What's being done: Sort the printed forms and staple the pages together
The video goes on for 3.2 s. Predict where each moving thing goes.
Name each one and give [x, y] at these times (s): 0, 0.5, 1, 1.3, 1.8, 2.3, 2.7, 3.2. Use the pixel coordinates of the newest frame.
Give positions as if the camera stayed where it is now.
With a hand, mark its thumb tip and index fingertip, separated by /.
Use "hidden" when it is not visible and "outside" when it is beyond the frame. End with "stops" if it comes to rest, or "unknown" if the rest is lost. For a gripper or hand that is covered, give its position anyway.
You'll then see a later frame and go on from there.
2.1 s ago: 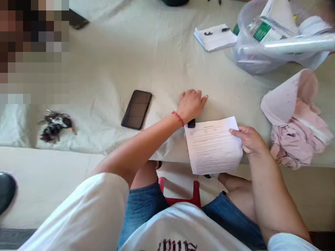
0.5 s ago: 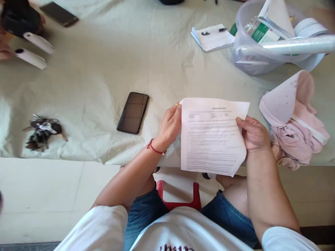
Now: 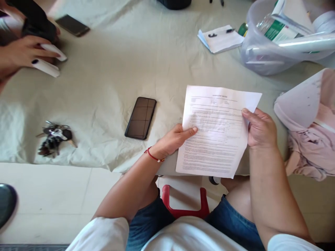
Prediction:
stack of white printed forms: [216, 130] [203, 127] [208, 116] [209, 120] [211, 116] [212, 118] [214, 119] [215, 119]
left hand: [200, 126]/[203, 131] [189, 116]/[191, 120] [192, 104]/[196, 110] [194, 107]/[195, 112] [198, 113]/[196, 111] [190, 106]/[188, 109] [186, 100]/[188, 107] [187, 101]/[188, 106]
right hand: [239, 107]/[239, 105] [217, 118]/[219, 114] [225, 115]/[225, 108] [225, 115]/[228, 108] [232, 111]/[240, 110] [237, 110]/[242, 109] [237, 111]/[245, 110] [239, 111]/[247, 110]

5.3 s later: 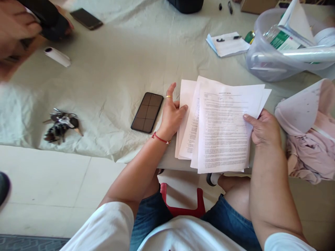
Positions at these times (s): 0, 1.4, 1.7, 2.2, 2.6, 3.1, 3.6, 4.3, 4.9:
stack of white printed forms: [221, 125] [222, 123] [223, 122] [223, 120] [223, 120] [224, 122] [223, 124] [213, 136] [209, 167]
left hand: [192, 105]/[183, 90] [199, 108]/[190, 111] [202, 109]/[186, 111] [195, 104]/[187, 110] [195, 106]/[188, 111] [197, 108]/[188, 110] [203, 110]/[191, 111] [190, 131]/[183, 126] [187, 154]/[186, 151]
right hand: [240, 115]/[248, 108] [240, 112]/[247, 107] [242, 113]/[249, 107] [244, 112]/[252, 107] [245, 112]/[252, 108] [248, 110]/[256, 109] [246, 110]/[254, 110] [228, 125]/[236, 123] [237, 180]/[232, 165]

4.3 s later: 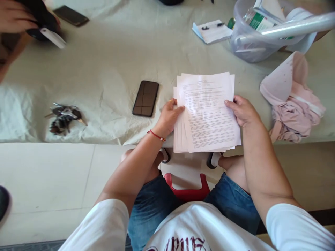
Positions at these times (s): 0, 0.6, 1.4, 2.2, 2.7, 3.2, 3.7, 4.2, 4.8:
stack of white printed forms: [207, 112] [207, 137] [209, 164] [203, 167] [208, 171] [202, 172] [201, 174] [201, 174] [205, 173]
left hand: [186, 107]/[179, 105] [186, 128]/[185, 125] [198, 174]/[197, 164] [189, 168]/[189, 166] [196, 176]/[194, 171] [187, 163]/[188, 165] [180, 159]/[185, 162] [185, 162]/[184, 161] [175, 158]/[182, 156]
right hand: [219, 101]/[226, 99] [230, 141]/[226, 135] [229, 162]/[227, 159] [222, 169]/[216, 162] [239, 143]/[239, 136] [226, 138]/[227, 134] [227, 140]/[224, 138] [227, 150]/[226, 151] [223, 154]/[218, 152]

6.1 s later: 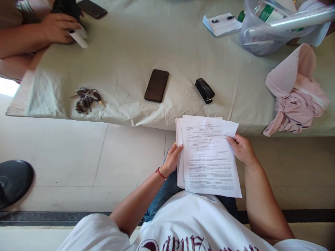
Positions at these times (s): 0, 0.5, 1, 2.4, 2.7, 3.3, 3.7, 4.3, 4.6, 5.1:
stack of white printed forms: [208, 155] [214, 158] [211, 159] [207, 143] [236, 134] [226, 168] [220, 169] [205, 139] [207, 145] [206, 151]
left hand: [183, 144]/[185, 143] [183, 142]/[185, 144] [180, 142]/[187, 145] [185, 140]/[188, 138] [189, 152]/[193, 145] [197, 165]/[202, 152] [194, 164]/[199, 152] [188, 137]/[193, 137] [190, 136]/[194, 140] [191, 132]/[193, 135]
right hand: [225, 137]/[223, 138] [230, 137]/[229, 137] [224, 136]/[224, 138] [217, 151]/[215, 141] [238, 148]/[239, 131] [232, 161]/[219, 152] [223, 161]/[214, 155] [215, 159]/[211, 150] [223, 152]/[218, 150] [227, 150]/[225, 154]

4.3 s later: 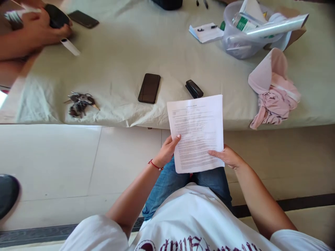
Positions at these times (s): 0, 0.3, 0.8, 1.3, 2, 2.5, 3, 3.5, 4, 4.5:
stack of white printed forms: [197, 135] [200, 140] [199, 146] [210, 150] [208, 152] stops
left hand: [181, 133]/[186, 134] [183, 132]/[187, 137] [184, 128]/[186, 133] [196, 131]/[201, 137] [194, 130]/[202, 138] [196, 130]/[199, 138] [200, 130]/[199, 135] [203, 136]/[200, 136] [200, 133]/[197, 139] [201, 133]/[199, 139]
right hand: [207, 152]/[204, 145] [214, 145]/[210, 145] [219, 144]/[218, 148] [206, 121]/[201, 117] [199, 125]/[194, 122] [197, 126]/[191, 127] [196, 126]/[192, 129] [194, 127]/[188, 126] [192, 127]/[186, 124] [194, 125]/[194, 128]

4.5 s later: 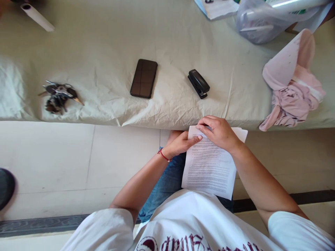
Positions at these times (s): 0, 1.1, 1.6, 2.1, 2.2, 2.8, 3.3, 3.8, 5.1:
stack of white printed forms: [211, 161] [207, 155] [206, 157] [207, 156] [207, 156] [208, 157] [207, 155] [207, 154] [210, 156]
left hand: [205, 137]/[202, 142] [192, 136]/[196, 142] [189, 138]/[194, 144] [189, 137]/[194, 142] [189, 137]/[194, 141] [188, 137]/[194, 141] [188, 137]/[194, 140] [190, 138]/[195, 138] [197, 135]/[199, 136]
right hand: [197, 126]/[196, 129] [200, 118]/[200, 124] [224, 126]/[224, 130] [226, 129]/[226, 129] [227, 129]/[226, 131] [226, 130]/[225, 134] [226, 130]/[224, 134] [226, 130]/[224, 135] [229, 136]/[223, 136]

